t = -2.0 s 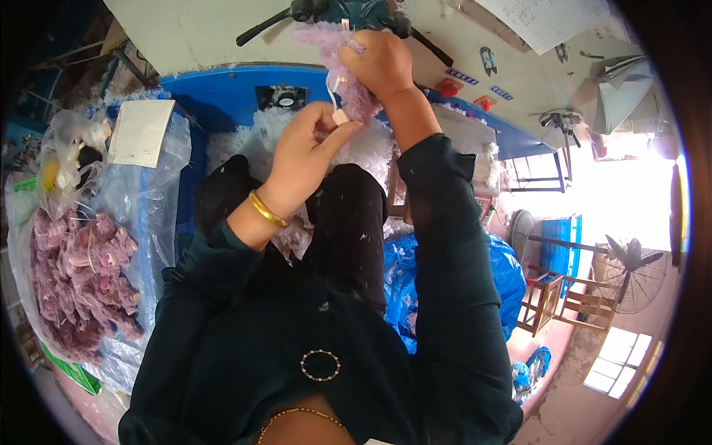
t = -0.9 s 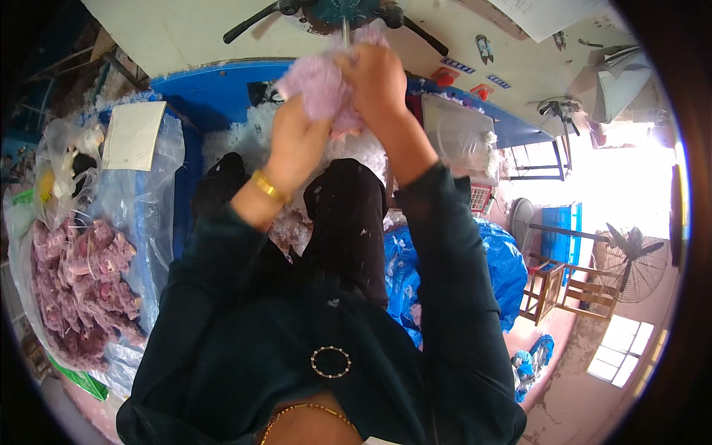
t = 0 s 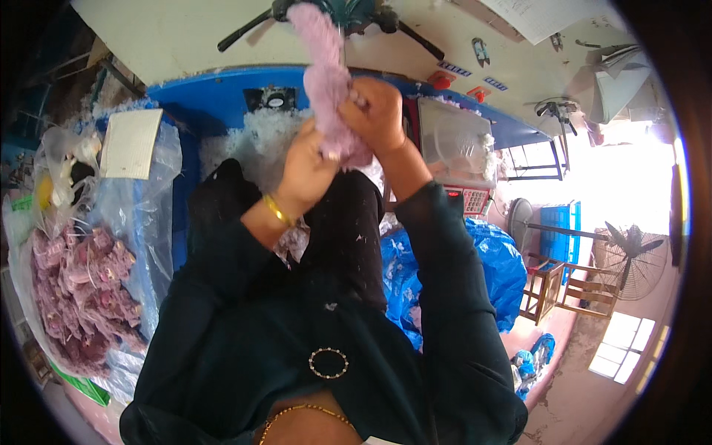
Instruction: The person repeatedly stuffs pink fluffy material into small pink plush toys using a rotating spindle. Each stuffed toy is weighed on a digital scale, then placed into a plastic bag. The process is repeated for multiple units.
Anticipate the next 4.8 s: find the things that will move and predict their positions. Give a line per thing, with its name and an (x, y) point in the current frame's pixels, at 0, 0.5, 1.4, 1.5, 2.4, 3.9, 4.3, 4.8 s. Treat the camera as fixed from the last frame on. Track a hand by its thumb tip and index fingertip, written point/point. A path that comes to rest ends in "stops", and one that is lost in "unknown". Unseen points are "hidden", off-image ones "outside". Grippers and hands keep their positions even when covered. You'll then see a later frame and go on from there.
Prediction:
pink plush bunny toy: (329, 98) (325, 117) (375, 121) (350, 109) (356, 88) (456, 148) (446, 144) hidden
pink plush bunny toy: hidden hidden hidden hidden hidden hidden (126, 203) (246, 183)
left hand: (335, 149)/(345, 133) (345, 160)/(352, 144) (345, 106)/(370, 110) (352, 117)/(363, 111) (355, 136)/(330, 90) (112, 275)/(93, 280) (112, 211)/(102, 203) (243, 182)/(245, 135)
right hand: (342, 96)/(356, 97) (335, 81)/(352, 90) (384, 96)/(371, 79) (363, 145)/(356, 92) (322, 149)/(349, 97) (500, 138)/(501, 150) (445, 139)/(449, 134) (414, 205)/(413, 186)

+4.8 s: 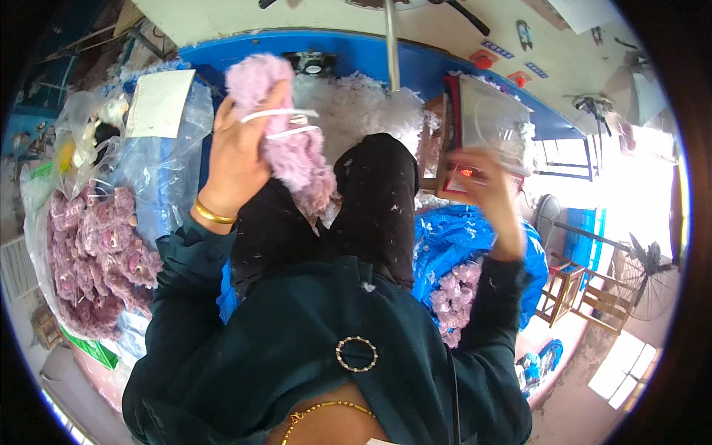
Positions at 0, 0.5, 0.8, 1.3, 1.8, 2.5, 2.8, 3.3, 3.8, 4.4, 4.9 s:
pink plush bunny toy: (285, 136) (336, 133) (350, 140) (385, 152) (365, 171) (377, 160) (385, 100) (381, 72) (408, 102) (393, 83) (383, 121)
left hand: (281, 136)/(287, 86) (320, 147)/(328, 121) (350, 171)/(350, 154) (362, 189)/(370, 168) (341, 154)/(364, 147) (347, 115)/(375, 122) (362, 80)/(377, 64) (368, 67)/(375, 43) (367, 102)/(369, 75) (395, 114)/(365, 80) (355, 89)/(369, 86)
right hand: (454, 179)/(453, 159) (327, 166)/(332, 129) (353, 172)/(345, 127) (372, 187)/(367, 150) (374, 192)/(370, 144) (390, 176)/(395, 146) (400, 105)/(409, 90) (400, 18)/(408, 12) (409, 95)/(412, 83) (407, 24)/(413, 28) (409, 99)/(380, 98)

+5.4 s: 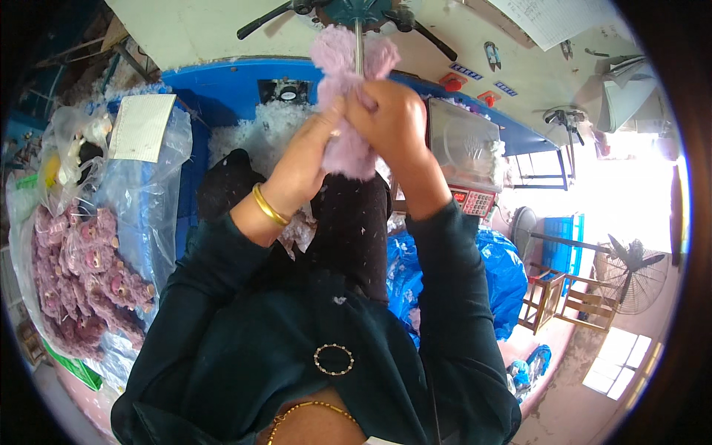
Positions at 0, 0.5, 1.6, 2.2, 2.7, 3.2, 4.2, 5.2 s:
pink plush bunny toy: (348, 111) (354, 86) (331, 109) (352, 117) (343, 118) (336, 91) (342, 120) (342, 109)
left hand: (339, 109)/(351, 112) (375, 135)/(350, 123) (350, 133)/(354, 119) (353, 133)/(358, 122) (362, 131)/(364, 116) (341, 106)/(355, 82) (365, 140)/(360, 107) (363, 133)/(346, 103)
right hand: (348, 101)/(369, 104) (350, 58)/(364, 58) (346, 75)/(365, 81) (355, 95)/(375, 102) (352, 73)/(368, 82) (345, 59)/(361, 70) (351, 162)/(354, 98) (340, 152)/(372, 98)

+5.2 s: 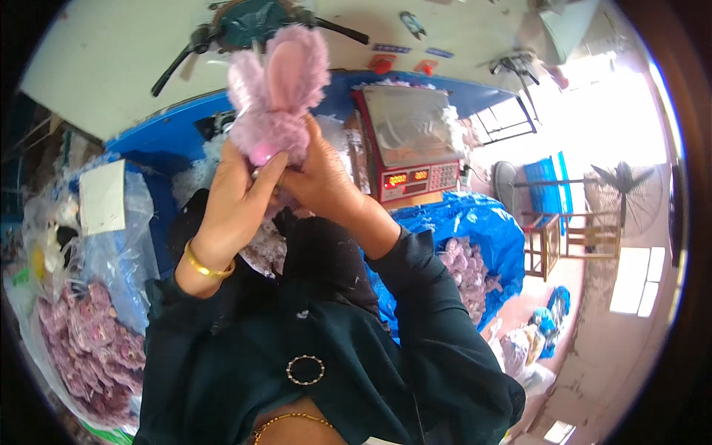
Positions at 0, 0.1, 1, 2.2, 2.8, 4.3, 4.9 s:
pink plush bunny toy: (274, 128) (278, 146) (414, 129) (304, 92) (472, 210) hidden hidden
pink plush bunny toy: hidden hidden hidden (123, 375) (123, 375) (285, 206) (284, 195)
left hand: (281, 155)/(261, 128) (284, 184)/(268, 151) (99, 308)/(79, 321) (300, 143)/(285, 129) (128, 272)/(112, 268) (265, 237)/(265, 221) (278, 204)/(263, 172)
right hand: (268, 178)/(288, 112) (285, 200)/(294, 134) (438, 100)/(450, 111) (280, 78)/(292, 58) (444, 202)/(446, 186) (297, 253)/(280, 224) (300, 206)/(287, 170)

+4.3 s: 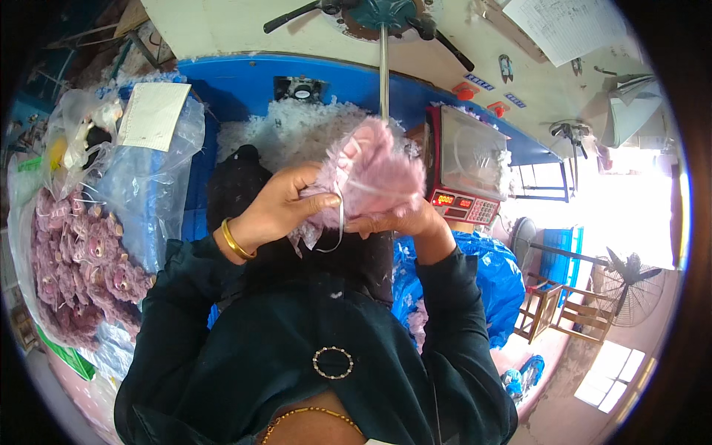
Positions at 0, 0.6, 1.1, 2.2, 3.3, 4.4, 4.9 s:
pink plush bunny toy: (362, 184) (373, 172) (360, 105) (389, 97) (337, 152) (381, 97) (370, 90)
left hand: (336, 205)/(338, 190) (363, 178)/(362, 143) (363, 104)/(373, 87) (372, 130)/(367, 107) (358, 148)/(362, 142) (376, 148)/(365, 131) (374, 106)/(377, 110)
right hand: (357, 231)/(348, 199) (377, 189)/(377, 151) (377, 122)/(391, 90) (387, 73)/(398, 69) (347, 186)/(352, 170) (369, 68)/(387, 75) (371, 51)/(382, 58)

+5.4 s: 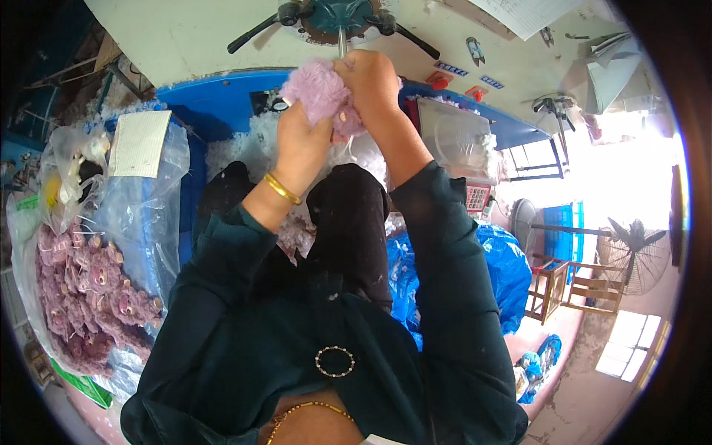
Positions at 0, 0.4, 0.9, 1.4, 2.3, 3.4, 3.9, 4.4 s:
pink plush bunny toy: (323, 98) (325, 98) (331, 127) (339, 73) (361, 139) (355, 112) (352, 90) (350, 149)
left hand: (331, 111)/(339, 104) (349, 107)/(355, 104) (316, 129)/(336, 127) (348, 123)/(344, 100) (320, 111)/(355, 121) (352, 153)/(333, 102) (360, 90)/(338, 88) (335, 177)/(325, 141)
right hand: (330, 67)/(342, 74) (334, 72)/(346, 78) (341, 88)/(361, 98) (345, 62)/(359, 71) (354, 105)/(369, 115) (336, 146)/(356, 96) (341, 98)/(350, 76) (339, 183)/(358, 129)

